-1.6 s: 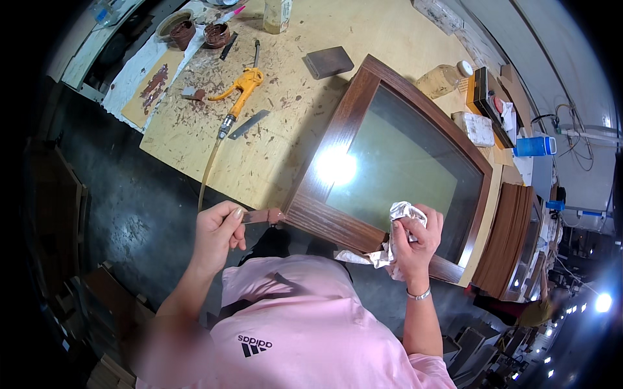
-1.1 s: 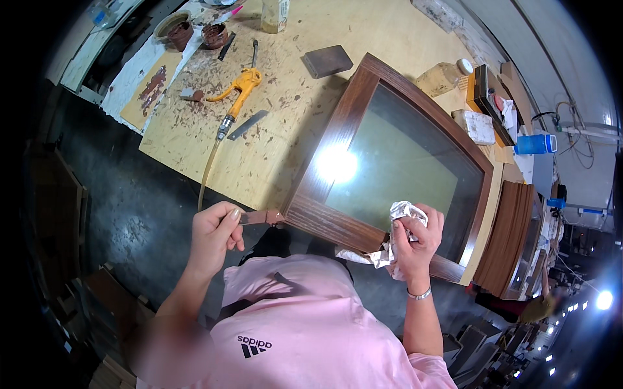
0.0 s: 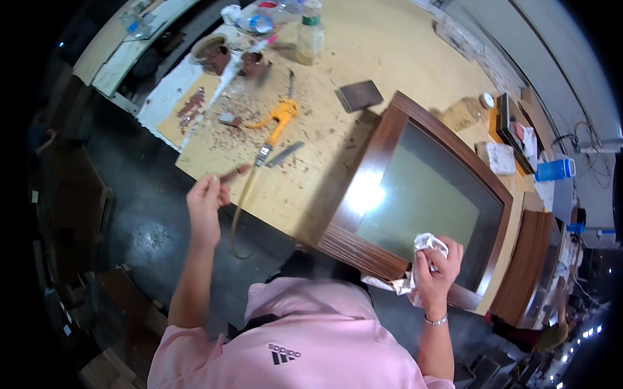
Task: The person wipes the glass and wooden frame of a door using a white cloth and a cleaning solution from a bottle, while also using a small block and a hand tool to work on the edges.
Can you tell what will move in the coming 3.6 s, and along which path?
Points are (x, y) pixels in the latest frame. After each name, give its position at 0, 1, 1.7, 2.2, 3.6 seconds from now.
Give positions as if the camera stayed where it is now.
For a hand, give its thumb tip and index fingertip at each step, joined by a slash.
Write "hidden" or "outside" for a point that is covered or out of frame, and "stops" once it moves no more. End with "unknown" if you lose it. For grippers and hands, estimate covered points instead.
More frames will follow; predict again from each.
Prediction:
white cloth: (419, 263) (355, 215) (310, 218) (445, 227) (374, 103)
small metal putty scraper: (234, 174) (194, 133) stops
left hand: (214, 175)/(223, 177) (350, 240)/(370, 207) (290, 192)/(298, 162) (435, 241)/(449, 230) (376, 82)/(372, 80)
right hand: (420, 255)/(423, 251) (410, 250)/(417, 215) (394, 289)/(408, 261) (398, 294)/(417, 272) (409, 291)/(433, 276)

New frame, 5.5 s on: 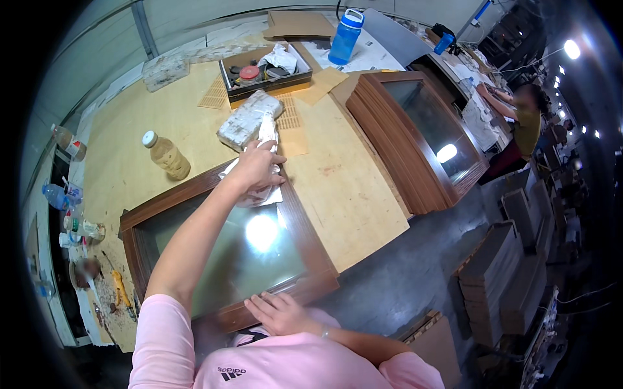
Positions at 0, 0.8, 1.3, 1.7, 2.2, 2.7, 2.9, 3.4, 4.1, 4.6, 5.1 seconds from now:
white cloth: (259, 165) (286, 184) (123, 261) (140, 315) (165, 299) (196, 276) (194, 280) stops
left hand: (279, 185)/(281, 160) (282, 231)/(297, 208) (117, 275)/(117, 264) (124, 303)/(122, 296) (172, 311)/(169, 303) (224, 306)/(221, 297) (223, 308)/(220, 299) (226, 311)/(223, 301) stops
right hand: (262, 318)/(248, 300) (258, 319)/(248, 301) (262, 314)/(251, 302) (277, 309)/(260, 297) (269, 309)/(255, 294) (321, 180)/(320, 179) (318, 142)/(319, 144) (279, 143)/(278, 135) (275, 139)/(277, 136) stops

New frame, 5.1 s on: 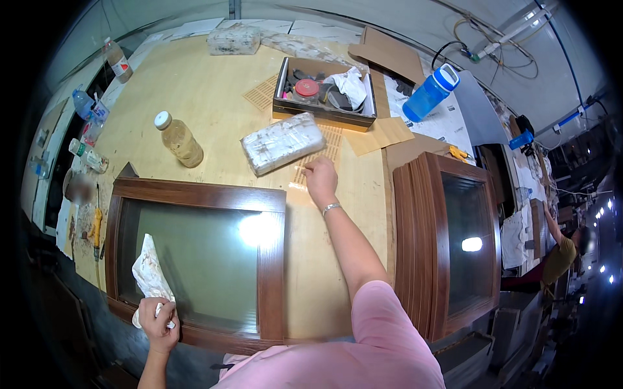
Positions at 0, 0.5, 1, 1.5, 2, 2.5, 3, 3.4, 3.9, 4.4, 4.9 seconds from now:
white cloth: (152, 275) (152, 275) (153, 277) (119, 298) (93, 284) (97, 278) (97, 277) (98, 277) (103, 281) (115, 290) (115, 290)
tiny brown sticker strip: (303, 168) (293, 178) (276, 194) (136, 228) (136, 218) (142, 212) (142, 213) (144, 197) hidden hidden hidden
left hand: (172, 315)/(171, 306) (173, 315)/(172, 305) (175, 313)/(173, 307) (119, 321)/(114, 318) (93, 301)/(88, 295) (96, 294)/(92, 288) unknown
right hand: (307, 170)/(307, 170) (310, 174)/(312, 174) (285, 204)/(287, 201) (138, 227)/(141, 216) (138, 218)/(137, 206) (145, 211)/(144, 200) (144, 208)/(144, 194) (146, 199)/(154, 189) (145, 237)/(149, 210) (290, 253)/(307, 252) (295, 216)/(301, 227)

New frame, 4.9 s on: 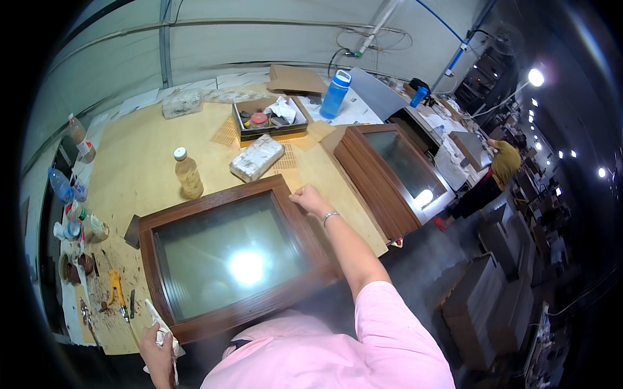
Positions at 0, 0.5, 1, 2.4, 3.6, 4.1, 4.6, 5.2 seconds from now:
white cloth: (163, 333) (161, 334) (160, 335) (285, 207) (264, 196) (212, 210) (250, 275) (191, 259)
left hand: (168, 337)/(158, 327) (164, 337)/(155, 330) (161, 338)/(152, 331) (286, 227)/(295, 210) (270, 211)/(276, 199) (205, 217)/(198, 214) (259, 278)/(259, 268) (203, 273)/(202, 267)
right hand: (289, 198)/(296, 204) (292, 200)/(296, 207) (290, 201)/(295, 208) (315, 256)/(314, 251) (315, 252)/(317, 257) (319, 251)/(322, 257) (319, 248)/(323, 256) (313, 249)/(313, 241)

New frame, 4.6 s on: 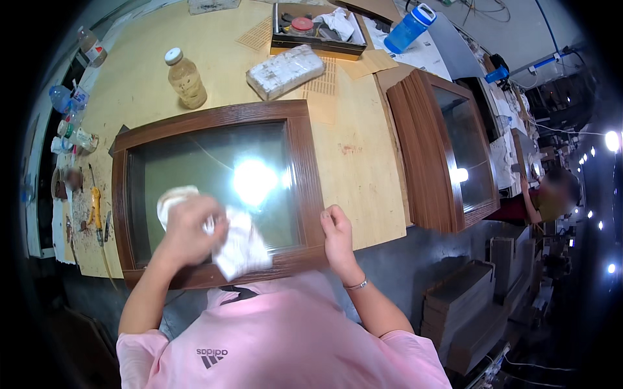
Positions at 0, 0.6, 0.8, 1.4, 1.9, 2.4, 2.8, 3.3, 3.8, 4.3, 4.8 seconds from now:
white cloth: (222, 233) (154, 201) (225, 236) (132, 179) (183, 320) (184, 304) (178, 301) (177, 274) (328, 189) (402, 109) (390, 130)
wood-framed glass door: (218, 193) (218, 193) (218, 193) (218, 193) (214, 191) (219, 191) (201, 171) (267, 173) (425, 180) (457, 155) (463, 154)
left hand: (232, 238)/(235, 227) (167, 220)/(165, 213) (230, 254)/(230, 248) (146, 175)/(144, 156) (187, 295)/(191, 299) (170, 282)/(181, 284) (161, 281)/(174, 277) (161, 248)/(174, 261) (336, 159)/(343, 159) (402, 102)/(403, 105) (402, 109)/(395, 115)
right hand: (323, 213)/(325, 224) (315, 210)/(319, 198) (303, 198)/(319, 179) (302, 200)/(321, 176) (311, 185)/(317, 178) (319, 166)/(322, 172) (333, 149)/(336, 162) (382, 213)/(380, 214) (459, 244)/(456, 244) (472, 209)/(468, 212) (483, 213)/(482, 228)

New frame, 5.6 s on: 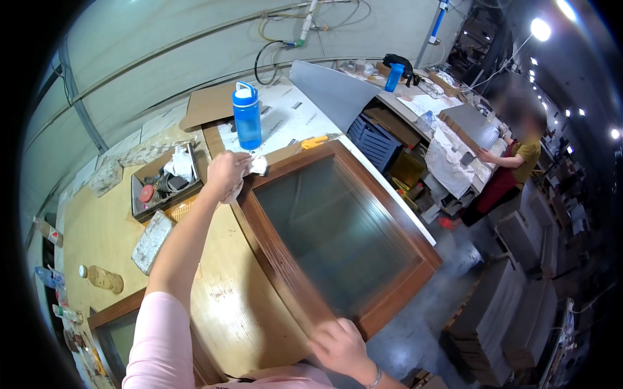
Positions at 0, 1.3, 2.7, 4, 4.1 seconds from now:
white cloth: (245, 172) (245, 181) (247, 181) (287, 343) (294, 349)
left hand: (251, 173)/(254, 164) (252, 178)/(248, 173) (251, 176)/(250, 173) (282, 333)/(299, 329) (287, 338)/(304, 334)
right hand: (314, 341)/(316, 337) (314, 343)/(316, 337) (315, 342)/(317, 337) (402, 289)/(402, 273) (402, 286)/(397, 272)

